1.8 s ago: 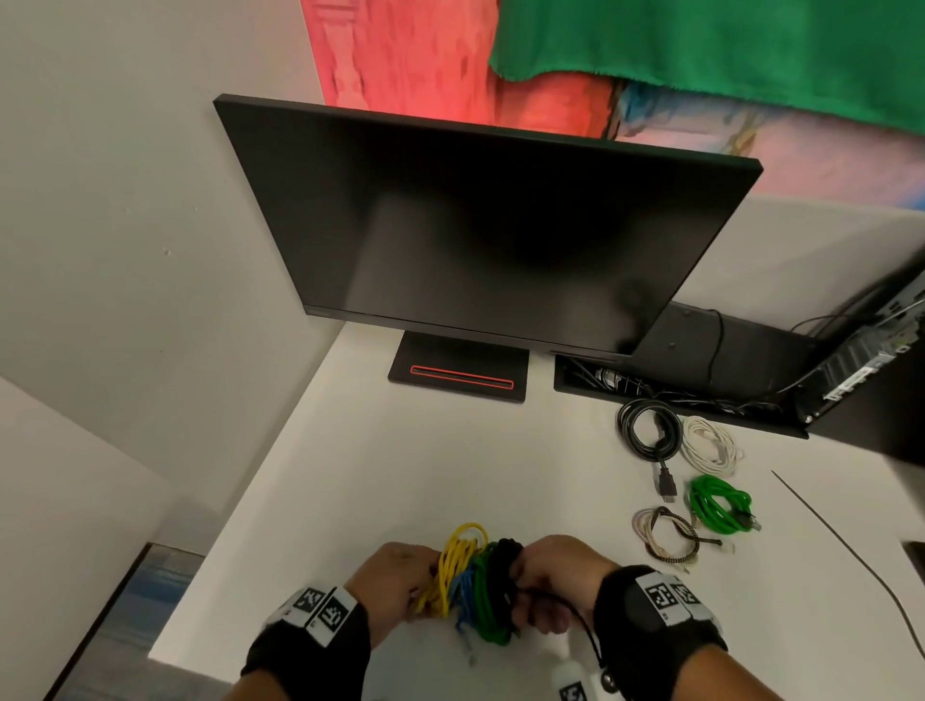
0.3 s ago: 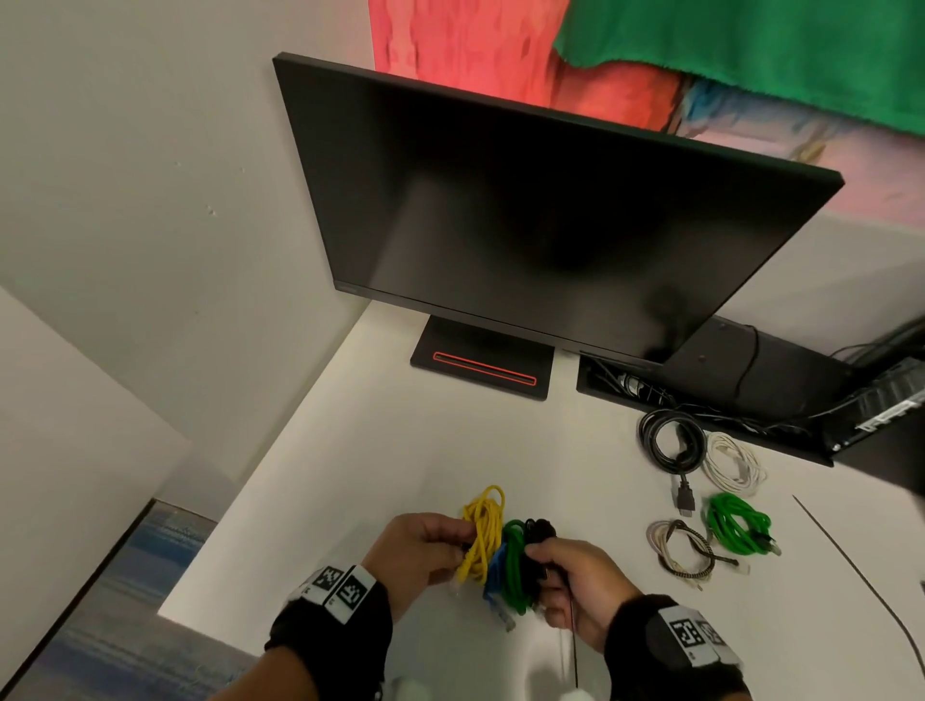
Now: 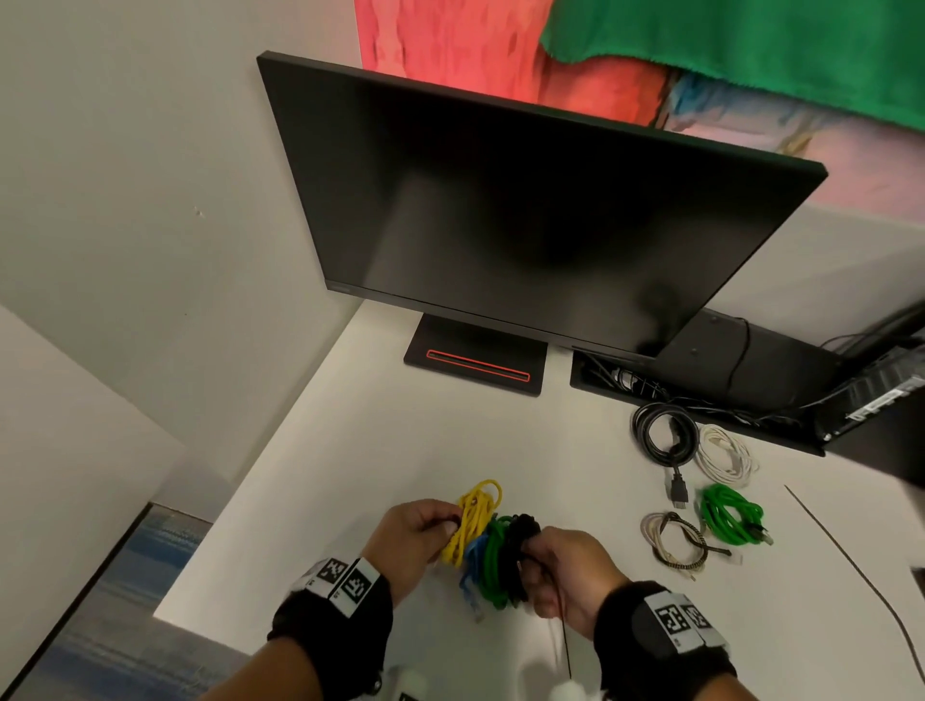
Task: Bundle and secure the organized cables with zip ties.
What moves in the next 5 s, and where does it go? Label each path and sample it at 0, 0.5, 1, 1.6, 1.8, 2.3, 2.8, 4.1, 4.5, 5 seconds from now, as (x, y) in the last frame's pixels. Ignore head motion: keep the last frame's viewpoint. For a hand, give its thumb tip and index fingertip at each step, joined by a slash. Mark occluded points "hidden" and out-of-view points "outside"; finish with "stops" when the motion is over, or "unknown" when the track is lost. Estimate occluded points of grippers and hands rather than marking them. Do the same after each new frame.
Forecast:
bundle of yellow, blue, green and black cables: (490, 546) (475, 528) (464, 524) (452, 523) (447, 529) (447, 527) stops
black zip tie: (564, 632) (529, 531) (435, 469) (445, 453) (433, 463) (434, 462) (436, 459) stops
left hand: (449, 530)/(465, 520) (419, 489)/(437, 485) (420, 473)/(442, 467) (418, 469)/(433, 469) (414, 467)/(434, 465) (423, 466)/(438, 461) (424, 461)/(438, 456) stops
right hand: (529, 553)/(531, 564) (525, 540)/(539, 538) (521, 546)/(491, 533) (471, 472)/(447, 461) (447, 470)/(433, 459) (445, 456)/(437, 462) (449, 452)/(441, 464) (447, 442)/(443, 454) (439, 445)/(430, 447) (445, 446)/(440, 453)

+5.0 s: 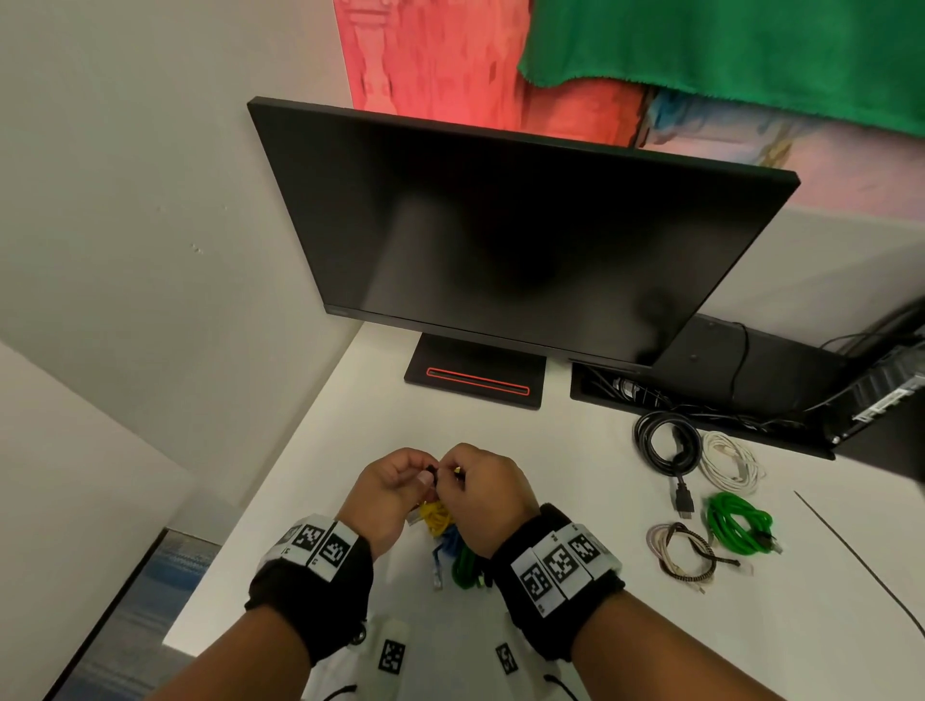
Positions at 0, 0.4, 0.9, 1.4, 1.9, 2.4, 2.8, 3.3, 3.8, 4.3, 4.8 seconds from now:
bundle of yellow, blue, green and black cables: (448, 538) (449, 539) (446, 539) (446, 541) (446, 543) (447, 542) (449, 536) (448, 533) (446, 531) (448, 528) (442, 511)
black zip tie: (434, 473) (433, 477) (429, 476) (431, 477) (430, 477) (433, 480) (435, 477) (436, 464) (437, 460) (446, 458) (455, 457)
left hand: (426, 478)/(440, 475) (414, 474)/(436, 473) (418, 476)/(434, 476) (423, 480)/(433, 477) (417, 475)/(435, 478) (423, 477)/(435, 476) (427, 475)/(438, 480) (427, 474)/(439, 472) (429, 469)/(438, 469) (427, 456)/(439, 472) (443, 415)/(457, 419)
right hand: (441, 463)/(438, 471) (444, 463)/(439, 470) (437, 468)/(432, 475) (437, 470)/(430, 480) (442, 467)/(433, 476) (446, 459)/(440, 474) (452, 454)/(448, 469) (449, 452)/(447, 466) (447, 449)/(448, 464) (439, 458)/(431, 467) (455, 495)/(452, 498)

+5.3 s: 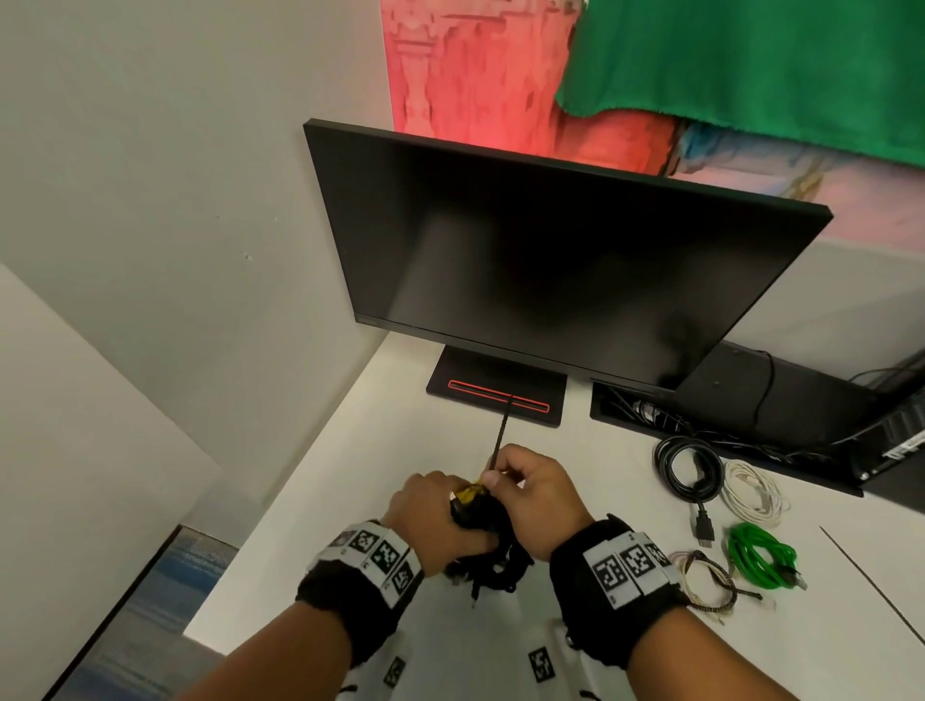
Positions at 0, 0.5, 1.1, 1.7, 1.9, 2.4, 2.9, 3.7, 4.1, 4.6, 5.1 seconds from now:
bundle of yellow, blue, green and black cables: (484, 538) (459, 511) (444, 484) (428, 468) (425, 467) (448, 442) (422, 464) stops
black zip tie: (500, 437) (474, 429) (483, 452) (495, 508) stops
coiled black HDMI cable: (688, 468) (688, 468) (688, 468) (688, 468) (692, 469) (663, 488) (667, 506) (587, 512) (616, 546) (602, 540) (569, 545)
coiled white cable: (752, 493) (752, 493) (752, 493) (752, 493) (752, 493) (752, 493) (752, 493) (748, 471) (639, 521) (617, 538) (586, 545)
coiled beige and dark braided cable: (707, 582) (707, 582) (707, 582) (707, 582) (707, 582) (707, 582) (707, 582) (707, 582) (692, 596) (674, 611) (659, 625)
left hand: (497, 539)/(475, 519) (467, 498)/(433, 505) (451, 490)/(425, 464) (424, 472)/(433, 421) (430, 466)/(433, 418) (526, 452)/(512, 423) (687, 508)/(675, 505) (577, 462)/(580, 495) (625, 466)/(646, 504) (607, 527)/(620, 540) (584, 514)/(577, 535)
right hand: (483, 475)/(489, 489) (463, 465)/(469, 481) (460, 486)/(461, 496) (616, 534)/(609, 537) (709, 482)/(713, 473) (674, 468)/(679, 466) (671, 496)/(660, 494) (756, 475)/(764, 487) (656, 507)/(668, 529) (628, 530)/(642, 553) (660, 605)/(667, 596)

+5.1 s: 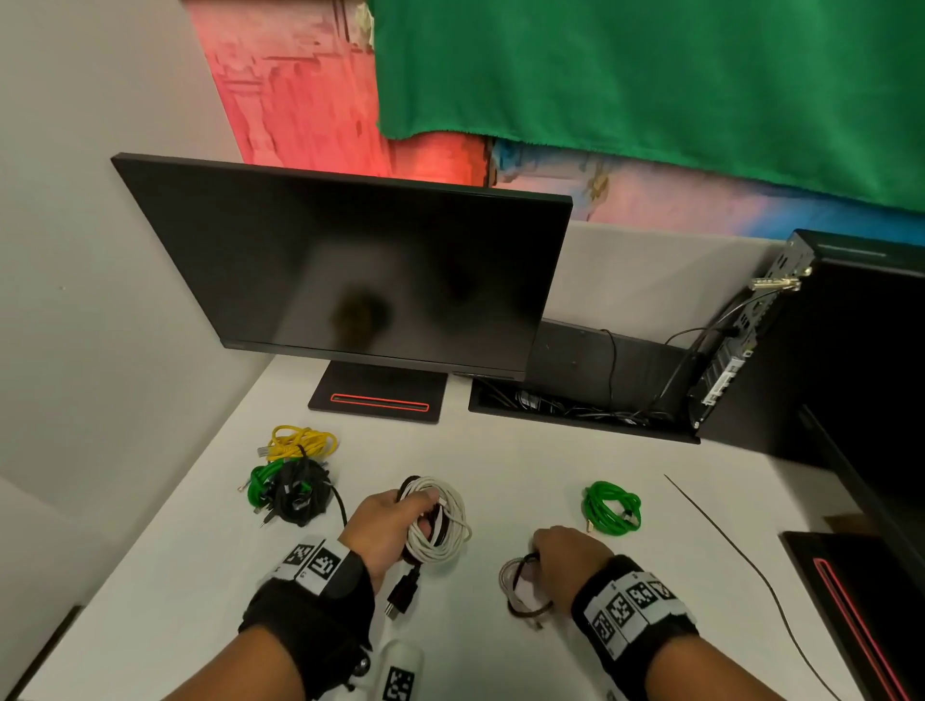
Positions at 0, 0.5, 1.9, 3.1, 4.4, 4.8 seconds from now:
coiled black HDMI cable: (419, 522) (430, 550) (420, 542) (453, 549) (408, 541) (420, 563)
coiled white cable: (438, 520) (449, 539) (435, 547) (466, 538) (422, 523) (445, 564)
coiled beige and dark braided cable: (526, 587) (459, 536) (446, 556) (479, 572) hidden (457, 570)
coiled green cable: (611, 507) (611, 507) (460, 514) (477, 566) (442, 555) (474, 567)
black zip tie: (763, 578) (763, 578) (763, 578) (731, 548) hidden hidden
left hand: (433, 491)/(430, 512) (446, 478)/(460, 528) (442, 474)/(449, 516) (481, 558)/(477, 551) (445, 542)/(442, 544) (403, 572)/(432, 562)
right hand: (524, 567)/(534, 559) (470, 505)/(476, 513) (465, 498)/(479, 498) (768, 604)/(764, 593) (474, 541)/(497, 567) (490, 563)/(499, 587)

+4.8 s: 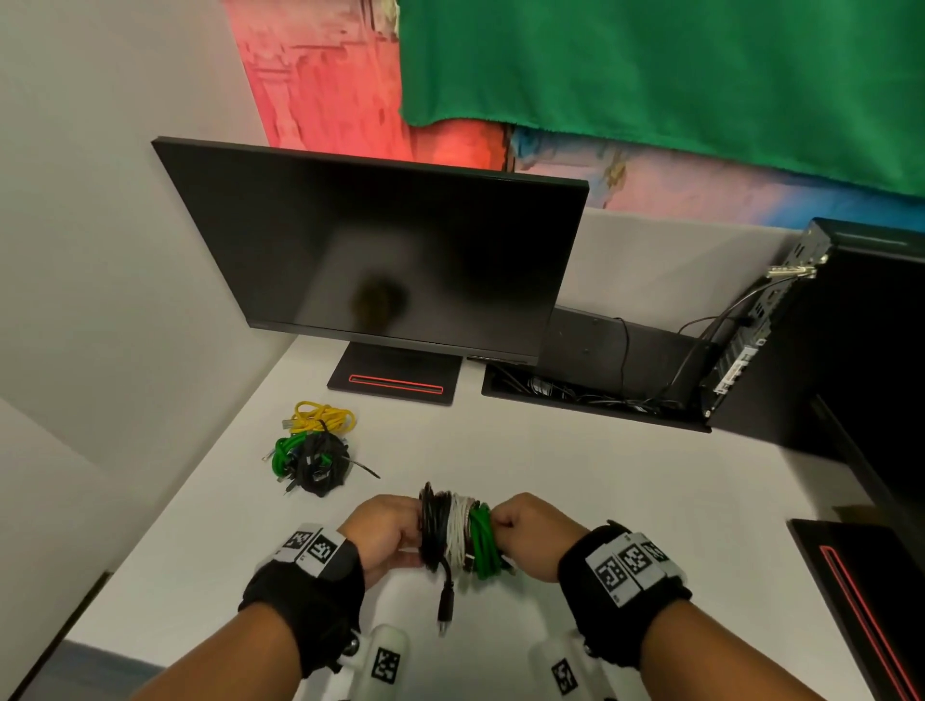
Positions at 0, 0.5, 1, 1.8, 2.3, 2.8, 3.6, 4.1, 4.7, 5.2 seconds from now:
coiled black HDMI cable: (434, 529) (441, 526) (458, 532) stops
coiled white cable: (457, 532) (467, 527) (495, 554) (472, 542) hidden hidden (473, 551) stops
coiled beige and dark braided cable: (468, 536) (474, 540) (511, 558) hidden hidden hidden hidden hidden hidden hidden
coiled green cable: (484, 539) (485, 552) (529, 564) (493, 560) (485, 564) (486, 559) (496, 560) stops
black zip tie: hidden hidden (578, 555) (474, 446) (462, 453) (464, 453) stops
left hand: (417, 539)/(445, 530) (424, 535)/(439, 534) (444, 496)/(445, 493) (437, 461)/(458, 468) (439, 461)/(460, 472) (443, 460)/(463, 471) (447, 463)/(462, 487) (447, 461)/(463, 478) stops
right hand: (500, 534)/(508, 555) (494, 546)/(521, 561) (596, 567)/(550, 575) (473, 467)/(466, 481) (466, 465)/(474, 488) (463, 460)/(477, 484) stops

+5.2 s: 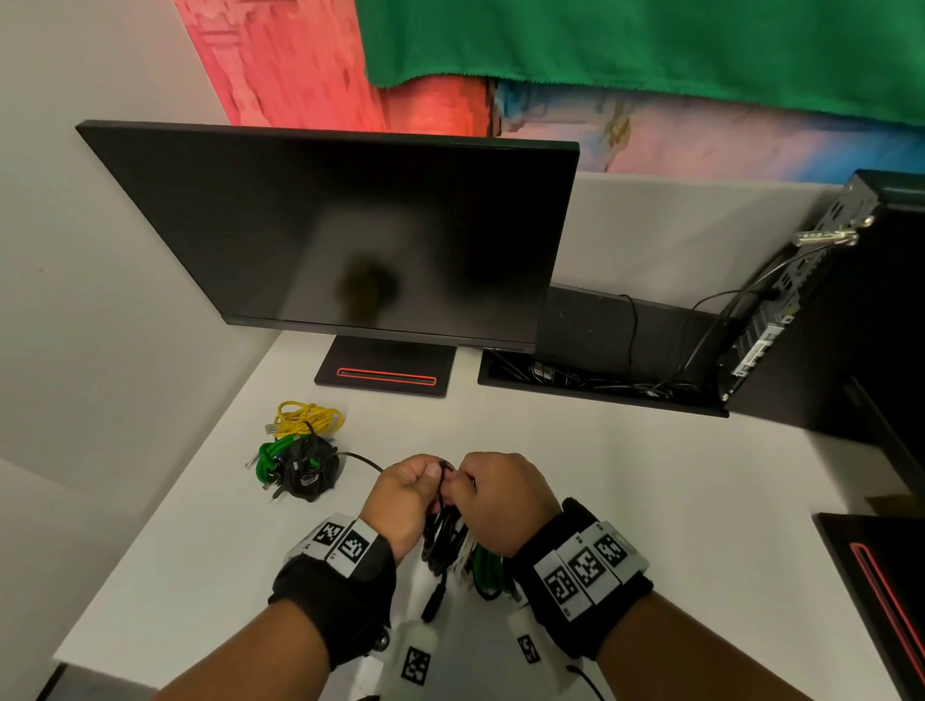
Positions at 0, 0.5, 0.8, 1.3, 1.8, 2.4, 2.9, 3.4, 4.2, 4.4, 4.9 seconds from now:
coiled black HDMI cable: (442, 539) (440, 537) (442, 537) (443, 535) (445, 536) (450, 524) (479, 480) (470, 470) (456, 455) (468, 459) (454, 489)
coiled green cable: (488, 571) (486, 570) (485, 571) (486, 567) (493, 561) (498, 563) (460, 537) (465, 525) (472, 509) (493, 518) (481, 556)
black zip tie: (444, 473) (445, 470) (439, 474) (443, 471) (451, 467) (467, 466) (490, 453) (495, 463) (504, 479) (523, 431) (463, 422)
left hand: (434, 468)/(454, 480) (435, 465)/(456, 480) (431, 464)/(450, 480) (436, 464)/(452, 481) (443, 469)/(459, 481) (460, 448)/(461, 473) (489, 420)/(508, 430) (495, 438)/(513, 455) (473, 518)/(457, 488) (482, 529)/(466, 497) (471, 552)/(457, 520)
right hand: (455, 467)/(469, 497) (452, 470)/(466, 499) (454, 465)/(469, 496) (457, 460)/(465, 487) (459, 461)/(469, 488) (468, 471)/(469, 483) (490, 484)/(477, 494) (473, 468)/(477, 489) (467, 480)/(468, 494) (480, 439)/(478, 452) (453, 492)/(463, 507)

